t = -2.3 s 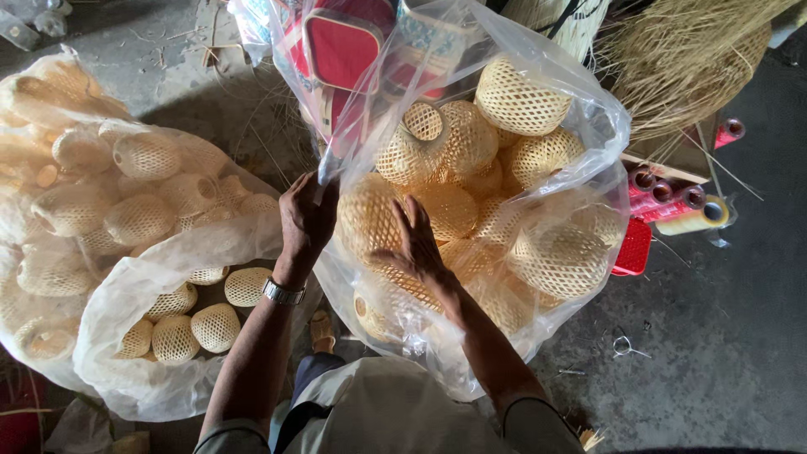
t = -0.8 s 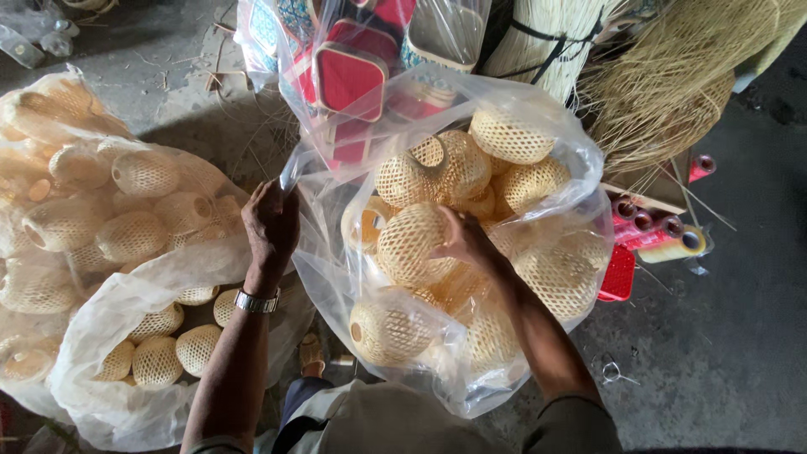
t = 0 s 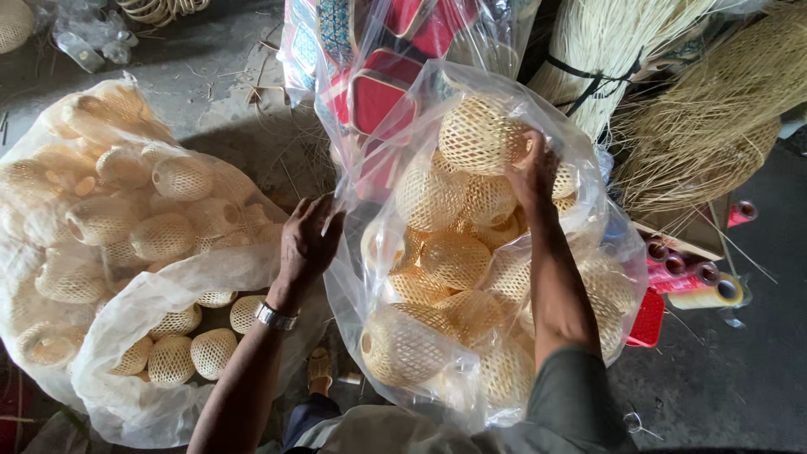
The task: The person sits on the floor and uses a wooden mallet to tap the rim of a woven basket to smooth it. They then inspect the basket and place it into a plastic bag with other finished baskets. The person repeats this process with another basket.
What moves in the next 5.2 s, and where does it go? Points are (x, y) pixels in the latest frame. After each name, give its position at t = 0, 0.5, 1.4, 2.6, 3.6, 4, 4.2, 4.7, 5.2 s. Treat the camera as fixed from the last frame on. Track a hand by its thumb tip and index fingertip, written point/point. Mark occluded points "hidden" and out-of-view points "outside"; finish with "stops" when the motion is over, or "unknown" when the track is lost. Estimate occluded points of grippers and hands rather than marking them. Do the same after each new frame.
large woven bamboo basket: (405, 343) (405, 343) (405, 343) (405, 343) (404, 333) (462, 249) (517, 228) (606, 230) (606, 236)
large clear plastic bag of baskets: (479, 246) (478, 247) (467, 238) (503, 243) (509, 244) (526, 249) (528, 249) (549, 248) (551, 245)
left hand: (340, 214)/(334, 195) (434, 279)/(437, 247) (479, 274)/(473, 278) (472, 295)/(467, 290) (460, 298)/(449, 294) (477, 259)/(479, 199) (514, 236)/(512, 177) (588, 257)/(578, 206) (589, 245)/(568, 213)
right hand: (494, 166)/(525, 133) (483, 250)/(499, 229) (544, 294)/(555, 281) (732, 325)/(733, 322) (763, 344)/(767, 345) (776, 339)/(780, 339) (787, 335)/(795, 333) outside outside

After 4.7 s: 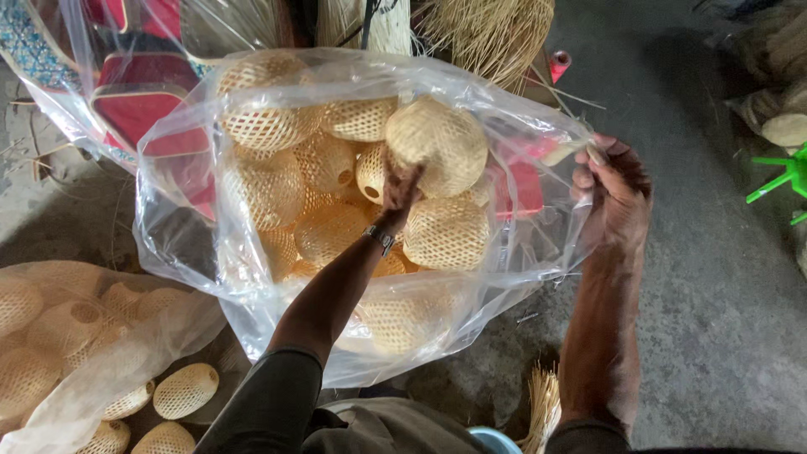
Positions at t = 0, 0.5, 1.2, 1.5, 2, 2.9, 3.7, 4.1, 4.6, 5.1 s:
large woven bamboo basket: (436, 146) (446, 149) (450, 118) stops
large clear plastic bag of baskets: (359, 214) (359, 210) (371, 201) (366, 200) (370, 209) (372, 208) (397, 188) stops
left hand: (434, 181)/(395, 141) (432, 168)/(403, 146) (395, 274)/(389, 239) (365, 276)/(360, 229) (322, 319)/(334, 305) (258, 378)/(240, 359) (194, 399)/(209, 400) outside outside outside
right hand: (596, 149)/(600, 136) (588, 163)/(600, 137) (398, 264)/(399, 220) (443, 295)/(443, 291) (403, 307)/(392, 282) (401, 388)/(397, 384) (307, 443)/(318, 412) (313, 439)/(323, 410) (344, 380)/(366, 349) outside

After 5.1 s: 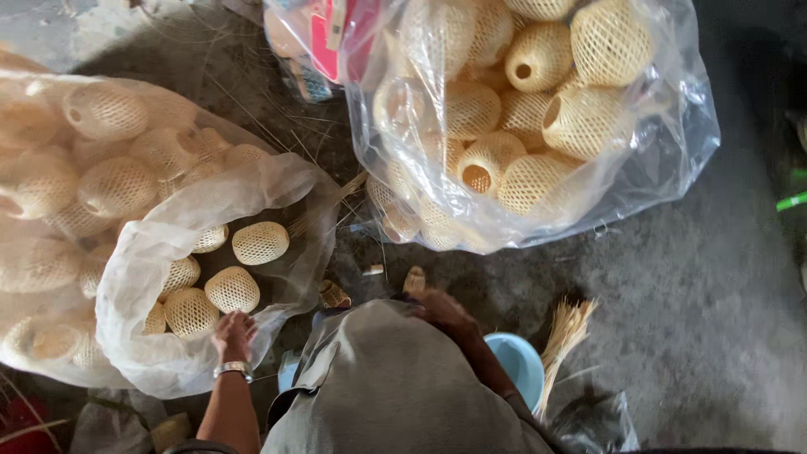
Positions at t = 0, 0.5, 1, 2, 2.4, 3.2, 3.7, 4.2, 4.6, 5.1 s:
small oval woven bamboo basket: (260, 242) (260, 242) (260, 242) (260, 242) (260, 242) (260, 242) (260, 242) (248, 220) (236, 236) (247, 247)
short cylindrical wooden mallet: (372, 270) (372, 270) (372, 270) (372, 270) (372, 270) (372, 270) (372, 270) (372, 270) (348, 269) (341, 265)
left hand: (245, 303)/(247, 303) (277, 371)/(283, 372) (284, 411)/(286, 414) (111, 320)/(116, 314) (200, 345)/(194, 348) (243, 344)/(243, 339) (284, 270)/(282, 260) (254, 238)/(244, 212) (252, 261)/(255, 224) (255, 268)/(256, 232)
right hand: (406, 308)/(408, 295) (409, 306)/(416, 299) (414, 296)/(417, 297) (272, 296)/(283, 294) (252, 322)/(263, 322) (288, 355)/(296, 357) (328, 284)/(330, 280) (359, 272)/(356, 265) (347, 272)/(345, 268) (336, 279)/(340, 269)

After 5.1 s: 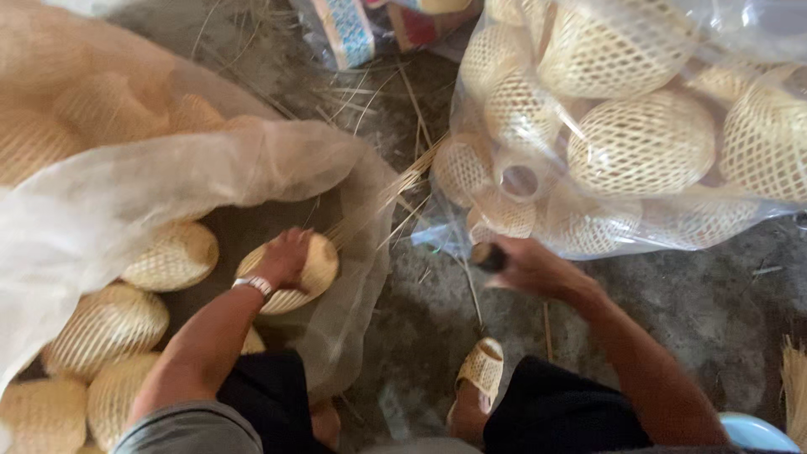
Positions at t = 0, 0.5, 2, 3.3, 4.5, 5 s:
small oval woven bamboo basket: (289, 271) (430, 229) (427, 234) (442, 239) (429, 208) (371, 155)
short cylindrical wooden mallet: (487, 257) (595, 351) (379, 392) stops
left hand: (310, 296)/(310, 230) (420, 315)/(378, 210) (419, 339)/(342, 246) (401, 314)/(370, 231) (274, 211)/(350, 170) (156, 175)/(265, 116)
right hand: (486, 284)/(487, 266) (548, 283)/(558, 247) (458, 269)/(461, 266) (498, 214)/(460, 195) (438, 237)/(480, 164) (371, 205)/(415, 98)

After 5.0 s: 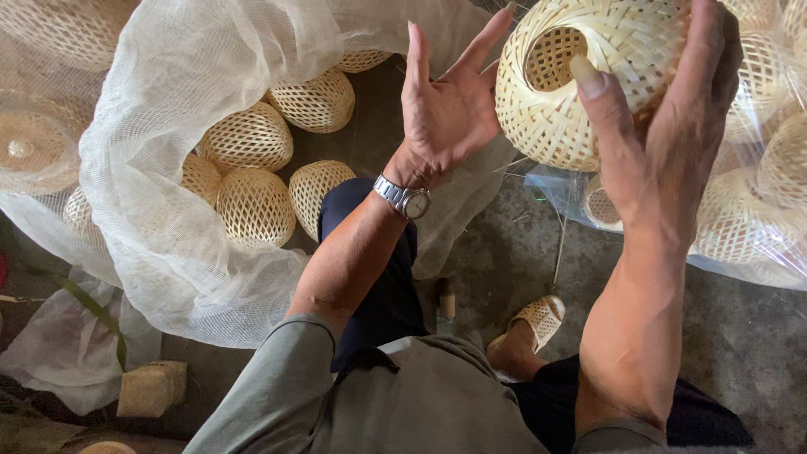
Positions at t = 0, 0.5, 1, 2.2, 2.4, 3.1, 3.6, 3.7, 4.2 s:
small oval woven bamboo basket: (595, 78) (582, 78) (580, 79) (551, 132) (545, 137) (570, 185) (575, 186) (571, 171) (596, 147)
left hand: (406, 28)/(512, 11) (399, 35)/(500, 16) (400, 35)/(501, 16) (528, 149)/(504, 80) (527, 160)/(499, 86) (531, 172)/(514, 125) (557, 226)/(553, 201) (552, 218)/(546, 185) (557, 221)/(557, 209)
right hand: (595, 115)/(698, 27) (582, 106)/(672, 16) (583, 107)/(674, 19) (569, 163)/(634, 105) (563, 179)/(621, 123) (647, 196)/(623, 173) (663, 206)/(633, 187) (664, 209)/(653, 197) (565, 228)/(601, 204)

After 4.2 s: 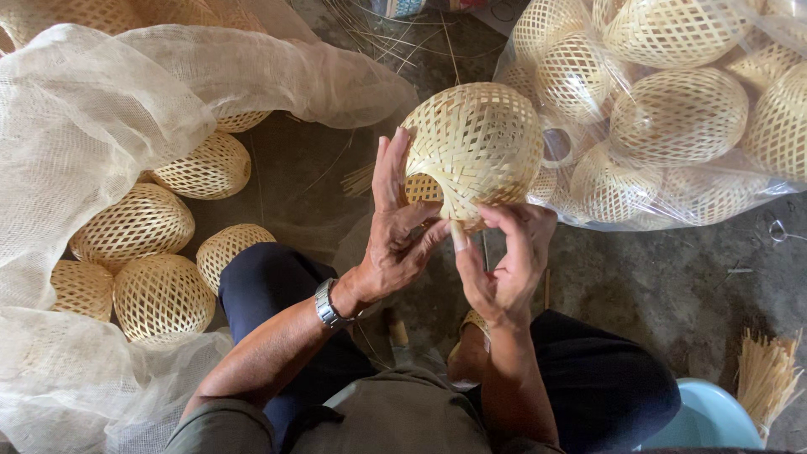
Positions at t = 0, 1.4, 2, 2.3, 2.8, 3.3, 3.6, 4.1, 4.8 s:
small oval woven bamboo basket: (470, 154) (456, 150) (460, 149) (456, 147) (458, 148) (453, 145) (443, 141) (458, 155) (451, 152)
left hand: (454, 229)/(452, 217) (452, 237)/(443, 226) (452, 240)/(441, 231) (453, 239)/(441, 230) (453, 242)/(439, 232) (449, 236)/(440, 228) (452, 236)/(439, 224) (453, 245)/(439, 229) (453, 244)/(443, 228)
right hand: (461, 235)/(484, 207) (455, 241)/(486, 217) (452, 241)/(483, 222) (451, 241)/(486, 216) (452, 240)/(488, 217) (442, 236)/(480, 214) (444, 241)/(472, 217) (453, 234)/(490, 209) (448, 229)/(488, 213)

